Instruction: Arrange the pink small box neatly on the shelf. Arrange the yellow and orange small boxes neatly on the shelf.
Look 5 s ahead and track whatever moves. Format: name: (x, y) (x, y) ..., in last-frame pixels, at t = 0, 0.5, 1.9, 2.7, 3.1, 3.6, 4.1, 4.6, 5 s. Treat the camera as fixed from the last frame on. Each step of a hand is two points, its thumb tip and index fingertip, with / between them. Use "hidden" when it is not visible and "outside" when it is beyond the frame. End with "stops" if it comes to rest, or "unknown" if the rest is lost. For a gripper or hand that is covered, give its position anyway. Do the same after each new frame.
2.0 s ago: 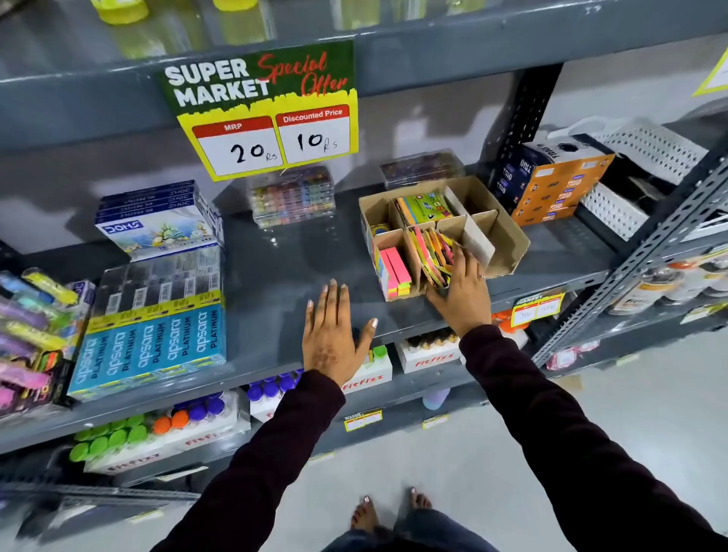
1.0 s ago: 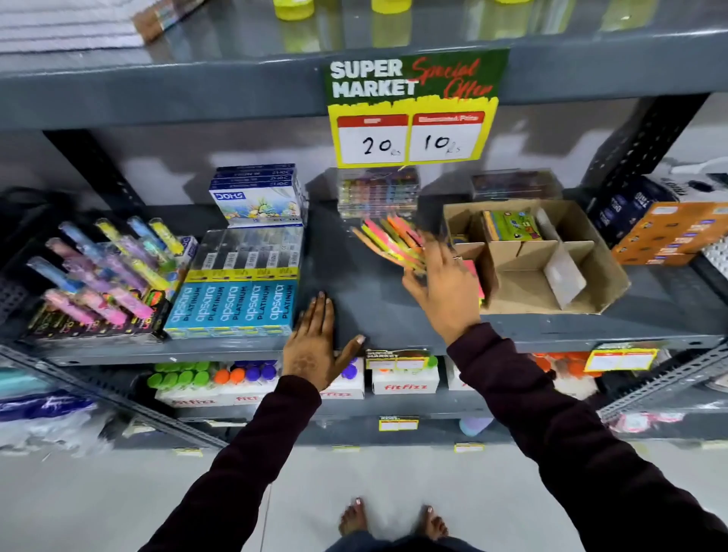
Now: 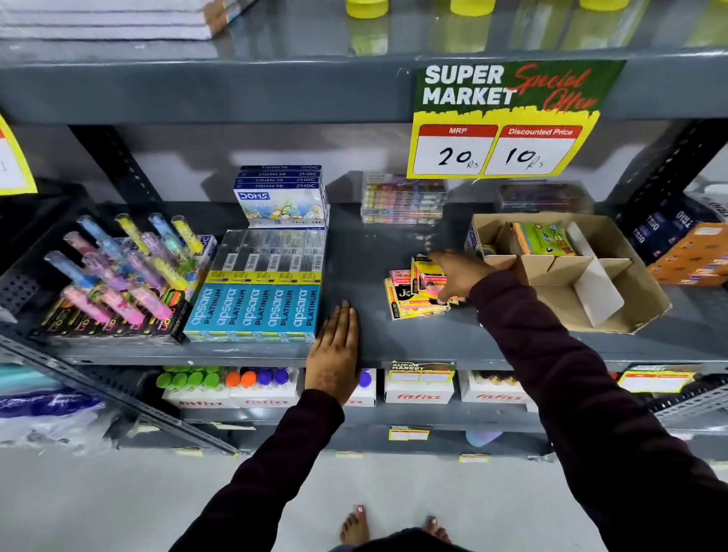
pink small box: (438, 277) (379, 250) (347, 270) stops
orange small box: hidden hidden (449, 278) (450, 285) (448, 241) (416, 248) stops
yellow small box: hidden hidden hidden (428, 277) (428, 277) (428, 277) (424, 279) (424, 268) (441, 334)
right hand: (440, 303)/(431, 255) (371, 252)/(377, 240) (355, 273)/(352, 247) (427, 289)/(423, 247) (431, 220)/(431, 212) (438, 244)/(435, 230) (421, 302)/(414, 257) (425, 247)/(431, 256) (435, 306)/(421, 305)

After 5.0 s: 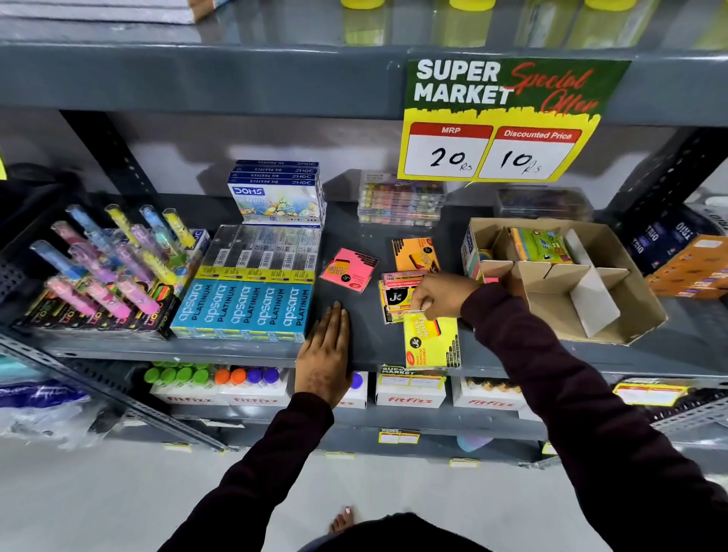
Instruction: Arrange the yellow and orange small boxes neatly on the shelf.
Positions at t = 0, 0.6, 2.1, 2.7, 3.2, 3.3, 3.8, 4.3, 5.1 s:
pink small box: (402, 290) (401, 279) (385, 259) (346, 268) stops
yellow small box: hidden hidden (401, 272) (401, 272) (401, 272) (401, 272) (400, 283) (399, 252) (421, 336)
right hand: (428, 310)/(415, 309) (419, 294)/(418, 283) (380, 267)/(383, 249) (342, 289)/(348, 259) (336, 284)/(349, 250) (336, 288)/(348, 250) (395, 286)/(424, 263) (406, 258)/(415, 254) (425, 358)/(419, 301)

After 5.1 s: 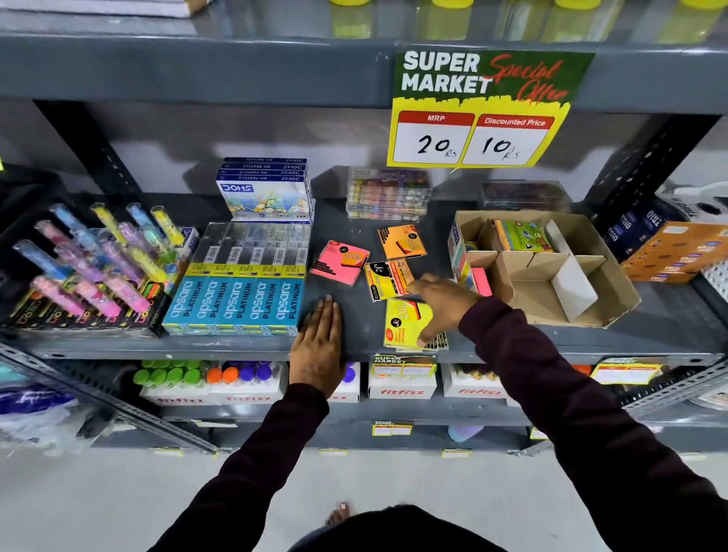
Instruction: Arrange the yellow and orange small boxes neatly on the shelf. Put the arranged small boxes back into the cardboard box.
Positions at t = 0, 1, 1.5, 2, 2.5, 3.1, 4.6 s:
orange small box: (389, 279) (384, 277) (389, 278) (408, 206) (398, 235) (393, 238) (401, 240)
yellow small box: (412, 323) (418, 324) (418, 324) (418, 324) (418, 324) (418, 324) (532, 282)
right hand: (416, 346)/(409, 292) (366, 298)/(396, 264) (385, 278)/(402, 257) (397, 217)/(402, 213) (385, 252)/(408, 233) (376, 246)/(409, 230) (511, 281)/(544, 274)

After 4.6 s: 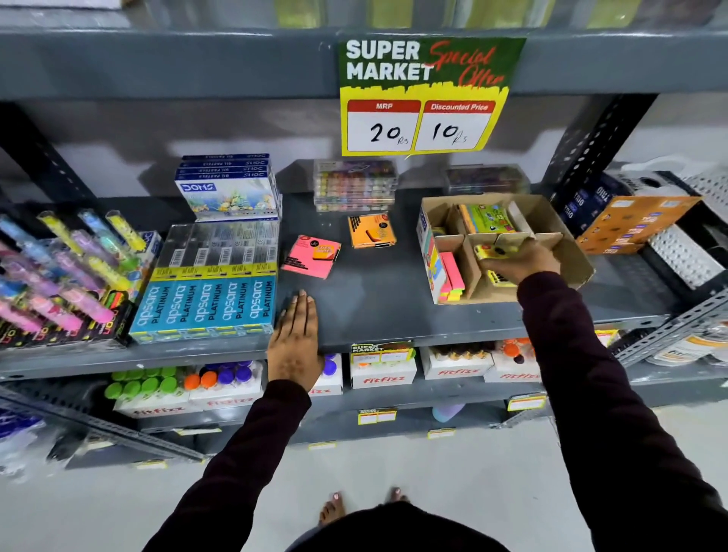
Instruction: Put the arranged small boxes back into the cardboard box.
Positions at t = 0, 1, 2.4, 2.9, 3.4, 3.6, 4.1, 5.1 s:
pink small box: (312, 256) (312, 256) (401, 217) (493, 260) (486, 268) (480, 272) stops
orange small box: (371, 230) (371, 230) (371, 230) (371, 230) (371, 230) (371, 230) (369, 229) (504, 254)
yellow small box: (497, 262) hidden hidden (486, 290) hidden hidden hidden hidden
right hand: (477, 263)/(508, 254) (449, 243)/(453, 229) (400, 244)/(434, 222) (474, 273)/(500, 268) (481, 274)/(496, 274) (478, 253)/(488, 241) (358, 237)/(388, 222) (478, 264)/(515, 253)

